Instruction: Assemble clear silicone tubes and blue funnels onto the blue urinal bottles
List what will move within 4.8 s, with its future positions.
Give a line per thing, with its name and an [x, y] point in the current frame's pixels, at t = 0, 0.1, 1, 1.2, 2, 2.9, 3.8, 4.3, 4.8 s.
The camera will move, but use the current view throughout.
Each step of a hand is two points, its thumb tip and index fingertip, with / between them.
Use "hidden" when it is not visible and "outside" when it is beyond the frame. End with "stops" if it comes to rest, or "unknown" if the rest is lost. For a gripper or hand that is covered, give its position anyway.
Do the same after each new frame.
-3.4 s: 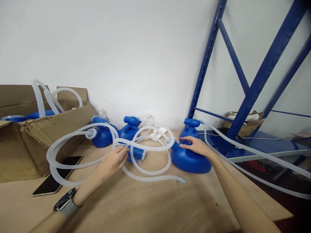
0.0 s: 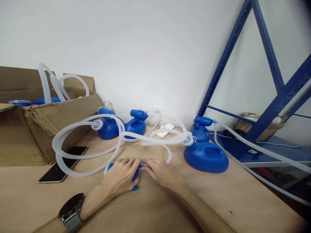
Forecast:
blue funnel with handle: [132, 172] [133, 172] [138, 161] [137, 161] [132, 152] [134, 156] stops
clear plastic funnel cap: [106, 170] [107, 170] [123, 160] [122, 159] [116, 154] [120, 157] [120, 161] [120, 159] [120, 158]
left hand: [135, 173]/[137, 166] [136, 173]/[137, 167] [139, 165]/[132, 154] [139, 166]/[130, 154] [133, 155]/[124, 148] [136, 160]/[128, 151] stops
right hand: [142, 167]/[140, 164] [142, 166]/[140, 164] [153, 157]/[149, 154] [152, 157]/[148, 155] [155, 147]/[149, 152] [151, 152]/[149, 158] [151, 153]/[152, 162] [150, 154]/[151, 162] [149, 153]/[149, 161]

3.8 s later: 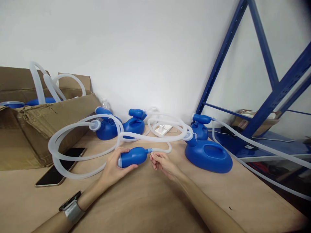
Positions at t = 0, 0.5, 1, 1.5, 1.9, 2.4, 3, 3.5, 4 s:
blue funnel with handle: [134, 157] [134, 156] [134, 156] [130, 150] [132, 153] [170, 201] [197, 169] [190, 155] [195, 153]
blue urinal bottle: [208, 157] [208, 157] [208, 157] [208, 157] [208, 157] [206, 159] [212, 195] [219, 200] [218, 201]
clear silicone tube: [159, 138] [159, 139] [159, 140] [157, 139] [157, 140] [157, 137] [154, 141] [153, 144] [153, 146]
clear plastic funnel cap: [120, 161] [119, 160] [119, 158] [115, 153] [118, 156] [146, 215] [175, 177] [176, 161] [184, 160]
left hand: [135, 163]/[128, 152] [136, 163]/[128, 153] [135, 161]/[127, 152] [132, 154]/[123, 148] [132, 155]/[124, 146] [151, 214]/[164, 211] [194, 179]/[190, 162] [191, 158]/[180, 150] [186, 168]/[177, 148]
right hand: [150, 152]/[152, 161] [150, 153]/[151, 161] [148, 152]/[149, 160] [149, 151]/[147, 159] [200, 138]/[203, 141] [202, 149]/[207, 143] [195, 164]/[196, 155] [194, 169]/[195, 160] [199, 173]/[203, 162]

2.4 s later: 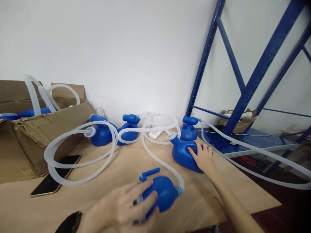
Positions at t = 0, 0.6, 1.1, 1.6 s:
blue funnel with handle: [160, 194] [180, 163] [176, 153] [181, 151]
blue urinal bottle: [190, 155] [187, 181] [189, 183] [188, 183]
clear silicone tube: [148, 139] [144, 142] [145, 145] [145, 147]
clear plastic funnel cap: [140, 208] [163, 171] [165, 159] [172, 158]
left hand: [144, 208]/[155, 202] [179, 172]/[174, 158] [177, 155]/[169, 149] [174, 164]/[167, 148]
right hand: [190, 148]/[195, 142] [184, 161]/[185, 153] [183, 166]/[184, 158] [186, 169]/[190, 159]

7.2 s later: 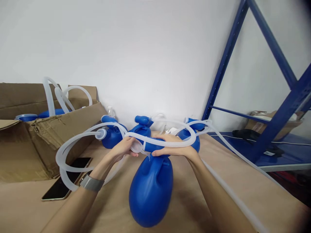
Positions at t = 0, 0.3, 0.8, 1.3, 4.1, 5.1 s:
blue funnel with handle: [154, 146] [152, 149] [161, 154] [163, 152] [152, 152] [153, 158]
blue urinal bottle: [151, 189] [151, 189] [151, 189] [151, 189] [165, 203] [177, 207]
clear silicone tube: [173, 144] [173, 144] [173, 144] [173, 144] [188, 138] [191, 146]
clear plastic funnel cap: [137, 147] [133, 152] [137, 161] [142, 165] hidden hidden
left hand: [140, 135]/[140, 143] [138, 157]/[139, 151] [140, 159]/[140, 153] [158, 162]/[151, 159] [151, 163]/[147, 150] [146, 164]/[151, 145]
right hand: [151, 155]/[150, 141] [150, 161]/[146, 146] [161, 164]/[153, 149] [161, 163]/[156, 151] [167, 195]/[166, 188] [175, 153]/[170, 156]

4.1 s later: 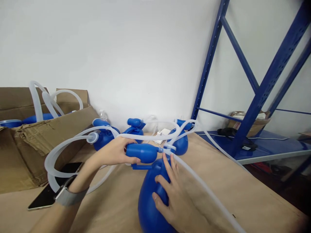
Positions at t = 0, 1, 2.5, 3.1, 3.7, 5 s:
blue funnel with handle: [142, 153] [143, 157] [141, 156] [149, 156] [147, 153] [160, 163]
blue urinal bottle: [155, 197] [163, 200] stops
clear silicone tube: [170, 137] [173, 143] [177, 136] [179, 139] [180, 142] [203, 134]
left hand: [141, 162]/[138, 151] [137, 163]/[141, 146] [140, 166]/[134, 152] [141, 160]/[144, 143] [139, 158]/[144, 144] [160, 173]/[153, 170]
right hand: [156, 191]/[156, 185] [162, 151]/[159, 155] [166, 151]/[162, 150] [177, 151]/[180, 177] [171, 154]/[174, 168] [201, 127]/[198, 136]

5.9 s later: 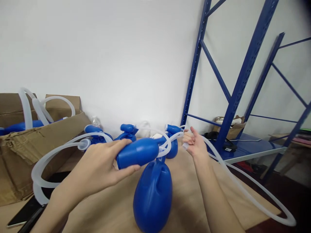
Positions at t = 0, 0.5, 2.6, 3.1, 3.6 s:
blue funnel with handle: [138, 153] [120, 142] [119, 169] [134, 159] hidden
clear silicone tube: [199, 138] [176, 138] [167, 148] stops
left hand: [136, 167]/[131, 147] [120, 150]/[114, 137] [120, 169]/[118, 161] [135, 153]/[130, 156] [148, 160]/[147, 160]
right hand: [191, 127]/[193, 132] [186, 137]/[187, 139] [169, 155]/[170, 158] [174, 159]/[170, 152] [177, 147]/[173, 150]

